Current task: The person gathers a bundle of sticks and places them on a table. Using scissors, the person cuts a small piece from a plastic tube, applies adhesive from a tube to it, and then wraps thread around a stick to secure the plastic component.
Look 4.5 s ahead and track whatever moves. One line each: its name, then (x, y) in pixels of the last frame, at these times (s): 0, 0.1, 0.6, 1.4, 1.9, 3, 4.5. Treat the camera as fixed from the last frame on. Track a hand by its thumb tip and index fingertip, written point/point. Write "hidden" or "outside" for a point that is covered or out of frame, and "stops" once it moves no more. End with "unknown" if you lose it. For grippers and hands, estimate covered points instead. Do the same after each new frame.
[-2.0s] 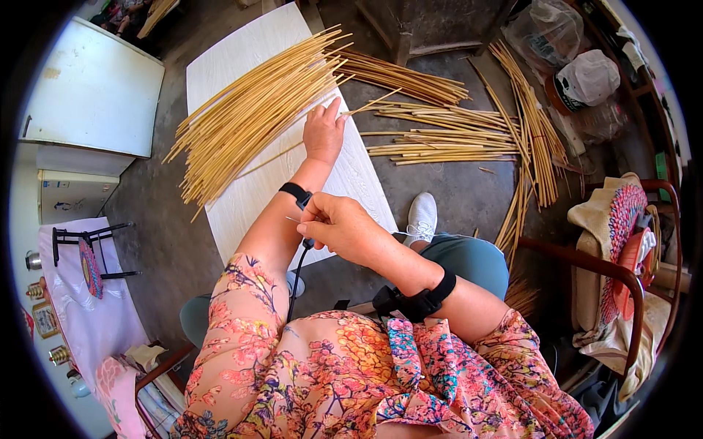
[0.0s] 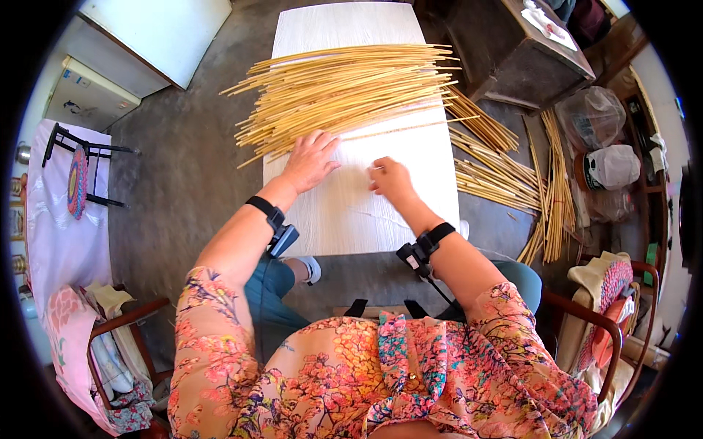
large bundle of yellow sticks: (343, 93) (343, 93) (355, 109) (377, 135) (373, 145) (340, 128) (378, 22)
left hand: (336, 164)/(337, 136) (330, 148)/(331, 119) (343, 66)/(330, 45) (363, 165)/(355, 135) (374, 163)/(368, 146) (391, 45)/outside (403, 129)/(381, 81)
right hand: (371, 171)/(373, 171) (383, 154)/(380, 160) (376, 132)/(366, 142) (376, 134)/(372, 137) (371, 138)/(374, 150) outside (353, 123)/(369, 79)

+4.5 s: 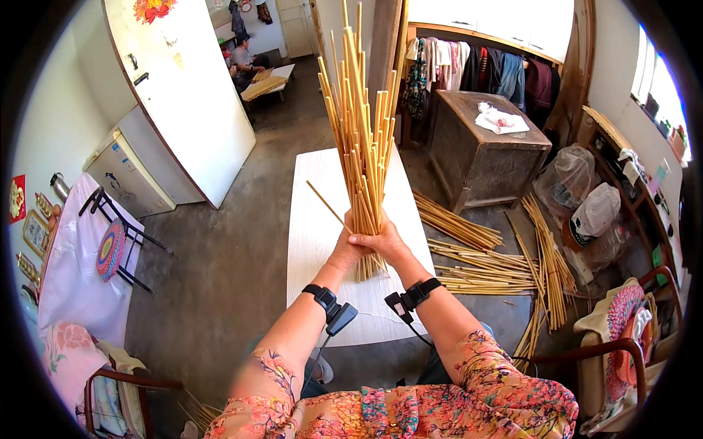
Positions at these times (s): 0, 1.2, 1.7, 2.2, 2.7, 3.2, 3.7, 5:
large bundle of yellow sticks: (365, 165) (391, 247) (379, 257) (375, 262) (379, 261) (384, 251) (389, 251) (390, 249)
small bunch of long yellow sticks: hidden hidden hidden hidden hidden (438, 254) (458, 261) (505, 261)
left hand: (385, 241)/(368, 210) (353, 273)/(362, 247) (353, 281)/(361, 244) (354, 290)/(366, 243) (354, 288)/(365, 244) (351, 281)/(361, 235) stops
right hand: (350, 239)/(359, 209) (373, 245)/(353, 248) (366, 258)/(357, 279) (450, 250)/(451, 258) (460, 259)/(462, 267) (469, 246)/(465, 254) (523, 240)/(519, 241) (564, 256)/(558, 257)

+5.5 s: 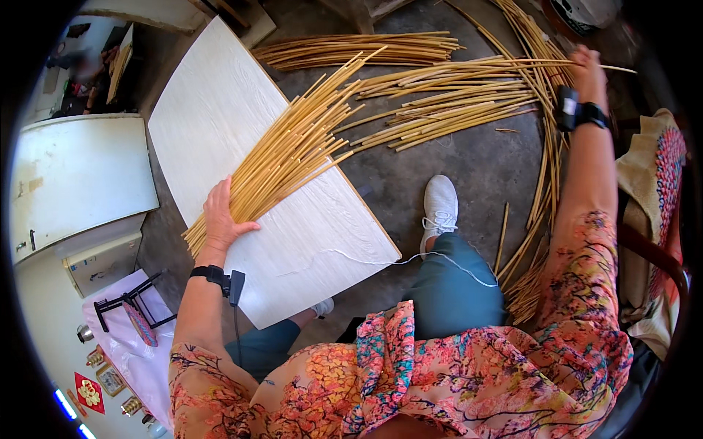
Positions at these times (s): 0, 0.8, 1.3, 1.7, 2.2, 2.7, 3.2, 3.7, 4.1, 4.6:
small bunch of long yellow sticks: (522, 65) (516, 70) (390, 91) (593, 46) (398, 75) (564, 44) (413, 119) (384, 106) (480, 84) (511, 76)
right hand: (588, 50)/(580, 50) (498, 57)/(492, 64) (380, 41)/(377, 48) (603, 17)/(597, 18) (384, 30)/(378, 41) (607, 40)/(600, 41) (381, 65)/(388, 70) (356, 66)/(360, 69) (508, 22)/(509, 30) (552, 27)/(550, 32)

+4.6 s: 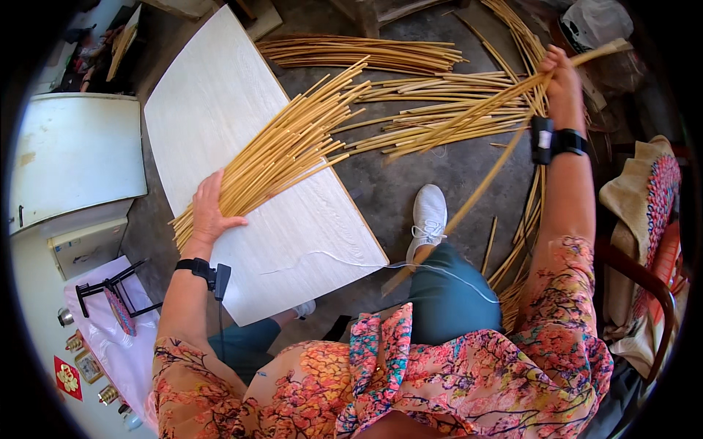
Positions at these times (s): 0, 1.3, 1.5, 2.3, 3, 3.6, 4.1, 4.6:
small bunch of long yellow sticks: (511, 92) (384, 105) (383, 106) (381, 112) (403, 104) (584, 76) (439, 116) (381, 114)
right hand: (557, 48)/(554, 53) (378, 47)/(368, 61) (374, 51)/(367, 63) (362, 61)/(363, 66) (399, 39)/(395, 46) unknown

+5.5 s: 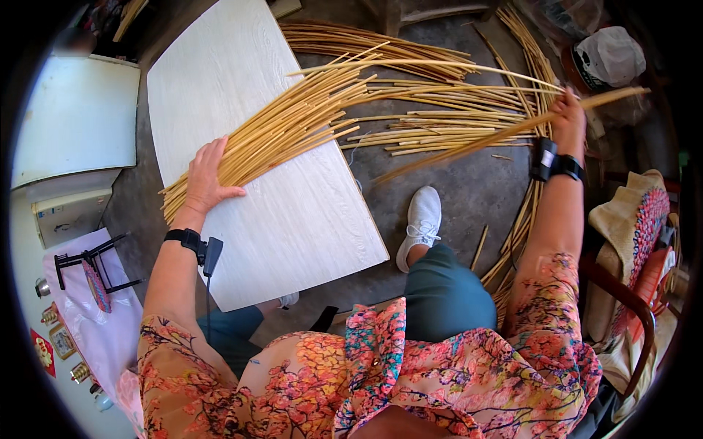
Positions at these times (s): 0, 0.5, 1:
small bunch of long yellow sticks: (516, 128) (492, 110) (541, 86)
right hand: (567, 87)/(565, 91) (548, 63)/(548, 71) (631, 51)/(624, 43)

